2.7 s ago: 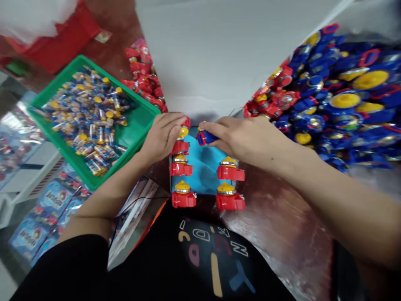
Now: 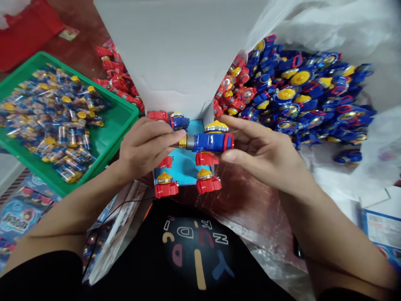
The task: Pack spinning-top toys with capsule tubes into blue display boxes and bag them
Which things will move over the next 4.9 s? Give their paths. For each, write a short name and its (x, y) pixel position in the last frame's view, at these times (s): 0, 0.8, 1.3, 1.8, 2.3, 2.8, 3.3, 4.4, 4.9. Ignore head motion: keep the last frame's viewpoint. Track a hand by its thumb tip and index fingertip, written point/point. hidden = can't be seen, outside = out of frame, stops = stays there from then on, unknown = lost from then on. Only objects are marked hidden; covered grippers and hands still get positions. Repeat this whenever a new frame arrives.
blue spinning-top toy: (213, 140) (183, 145) (183, 139) stops
blue spinning-top toy: hidden hidden hidden (256, 146) (234, 155) (201, 171) hidden (181, 160) (185, 158)
yellow-capped capsule tube: hidden hidden hidden hidden (121, 142) (166, 169) hidden hidden hidden
left hand: (175, 145)/(190, 137) (176, 124)/(183, 117) unknown
right hand: (224, 147)/(214, 124) (193, 139)/(185, 143) (275, 125)/(295, 105) (257, 149)/(249, 138) (228, 168)/(224, 133) (186, 176)/(188, 162) unknown

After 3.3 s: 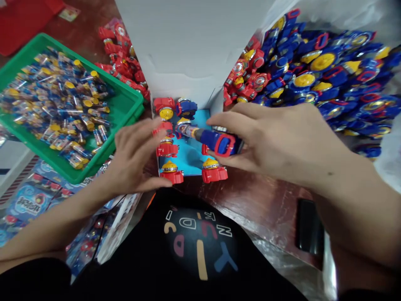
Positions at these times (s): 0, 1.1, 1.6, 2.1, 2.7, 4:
blue spinning-top toy: hidden hidden (290, 144) (294, 158) (223, 156) (192, 171)
yellow-capped capsule tube: hidden hidden hidden (177, 146) (188, 158) hidden
left hand: (172, 182)/(166, 131) (179, 135)/(190, 127) unknown

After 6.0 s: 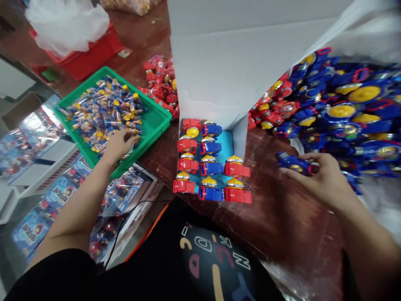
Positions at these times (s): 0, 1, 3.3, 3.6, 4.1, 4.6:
blue spinning-top toy: hidden (283, 136) (242, 129) stops
blue spinning-top toy: hidden hidden (327, 165) (376, 199) (329, 172) (289, 142)
yellow-capped capsule tube: (130, 139) (229, 130) hidden hidden hidden hidden
yellow-capped capsule tube: hidden hidden (158, 130) (250, 171) (239, 157) (253, 144)
left hand: (137, 138)/(134, 135) (211, 144)/(219, 111) (161, 136)/(163, 131) (268, 187)/(261, 184) (243, 172)/(254, 148) (228, 147)/(232, 132)

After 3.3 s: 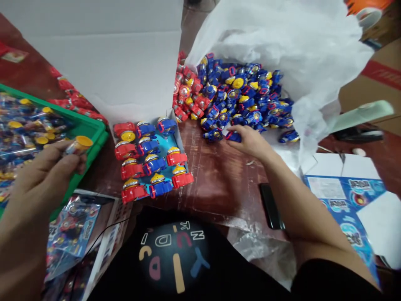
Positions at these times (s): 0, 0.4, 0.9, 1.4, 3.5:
blue spinning-top toy: (233, 135) (219, 152) (204, 143) (192, 127) (175, 142)
yellow-capped capsule tube: (78, 146) (169, 159) (162, 150) (173, 135) hidden
left hand: (83, 152)/(88, 146) (180, 167)/(184, 166) (168, 161)/(172, 139) (156, 144)/(157, 129) (4, 73)/(88, 92)
right hand: (227, 142)/(226, 131) (199, 177)/(208, 147) (197, 148)/(194, 133) (185, 116)/(179, 128) (215, 117)/(198, 132)

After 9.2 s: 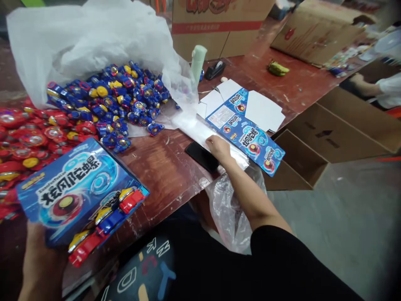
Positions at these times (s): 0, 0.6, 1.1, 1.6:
clear plastic bag: (210, 140) hidden (92, 54) (76, 87)

